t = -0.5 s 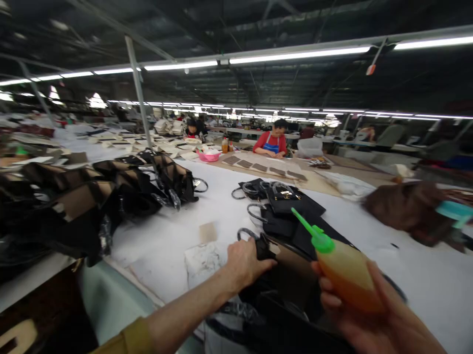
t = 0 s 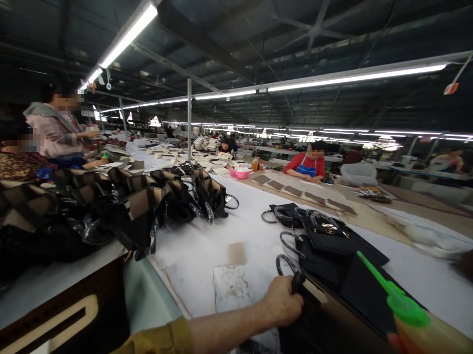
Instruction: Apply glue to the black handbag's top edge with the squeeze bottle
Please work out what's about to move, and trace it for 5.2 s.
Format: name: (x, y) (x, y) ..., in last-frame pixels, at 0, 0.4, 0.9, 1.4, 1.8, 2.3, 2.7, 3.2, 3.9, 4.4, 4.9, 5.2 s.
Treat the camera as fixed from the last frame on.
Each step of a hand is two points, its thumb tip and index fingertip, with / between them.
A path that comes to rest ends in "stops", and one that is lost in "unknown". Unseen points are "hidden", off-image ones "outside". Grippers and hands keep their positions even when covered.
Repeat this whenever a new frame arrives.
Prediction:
black handbag with tan lining: (321, 320) (369, 345) outside (257, 337) (248, 336) (242, 336) (240, 337) (239, 337) (243, 346) (246, 352) outside outside
left hand: (303, 305)/(310, 297) (322, 266)/(325, 269) (334, 259)/(324, 260) (303, 290)/(297, 291) (295, 302)/(288, 299) (292, 306)/(286, 304) (290, 305)/(285, 303) (289, 304)/(283, 302) (290, 302)/(284, 301) stops

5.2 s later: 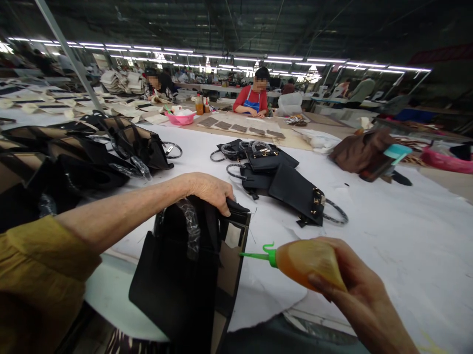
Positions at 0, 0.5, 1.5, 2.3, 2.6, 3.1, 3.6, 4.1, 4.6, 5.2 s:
black handbag with tan lining: (192, 270) (193, 271) (199, 263) (221, 230) (219, 254) (216, 262) (214, 268) stops
glue squeeze bottle with green nozzle: (306, 264) (299, 281) (305, 286) (315, 272) (306, 260) (289, 250) (288, 255) (286, 262) (285, 263) (287, 268)
left hand: (227, 215)/(224, 217) (226, 215)/(221, 215) (230, 211)/(227, 212) (235, 204)/(233, 200) (236, 224)/(235, 221) (235, 228)/(235, 225) (231, 235)/(233, 231) (231, 237)/(231, 233) (228, 236)/(231, 234) (226, 236)/(231, 236)
right hand: (308, 267)/(312, 246) (299, 290)/(301, 264) (304, 293)/(310, 270) (320, 269)/(313, 258) (310, 260)/(310, 252) (288, 250)/(295, 242) (288, 252)/(293, 251) (286, 257)/(291, 260) (282, 264)/(293, 264) (283, 268)/(292, 264)

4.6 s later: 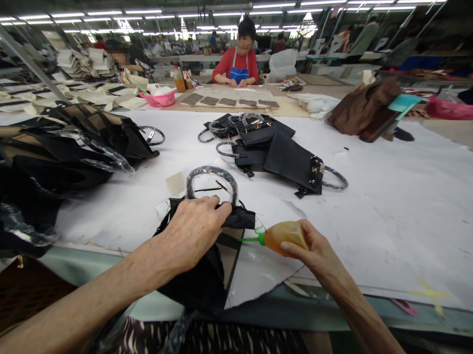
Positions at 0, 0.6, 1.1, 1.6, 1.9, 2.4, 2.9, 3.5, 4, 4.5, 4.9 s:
black handbag with tan lining: (203, 260) (203, 257) (203, 260) (201, 268) (200, 270) (201, 270) (203, 269) stops
glue squeeze bottle with green nozzle: (284, 238) (285, 243) (286, 242) (283, 252) (284, 252) (285, 264) (287, 285) (292, 305) (293, 306) (293, 316) (295, 317)
left hand: (218, 221)/(222, 218) (216, 221)/(221, 219) (218, 220)/(220, 220) (207, 241)/(224, 225) (206, 246)/(225, 225) (204, 244)/(224, 224) (207, 242)/(224, 226) (212, 238)/(225, 224) stops
right hand: (280, 239)/(292, 238) (281, 244)/(291, 238) (285, 243)/(293, 239) (282, 250)/(290, 249) (283, 248)/(291, 249) (284, 261)/(289, 258) (286, 283)/(289, 279) (294, 303)/(289, 295) (295, 292)/(284, 287) (296, 298)/(282, 292) (298, 300)/(286, 293)

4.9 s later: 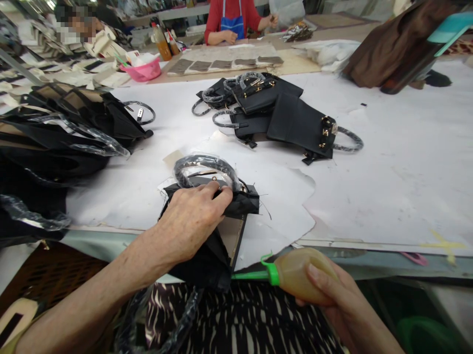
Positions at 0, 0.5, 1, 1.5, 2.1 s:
glue squeeze bottle with green nozzle: (304, 275) (305, 285) (305, 268) (315, 271) (315, 286)
right hand: (308, 261)/(294, 255) (310, 272)/(297, 264) (302, 267)/(309, 251) (309, 267)/(317, 253) (316, 283)/(307, 267)

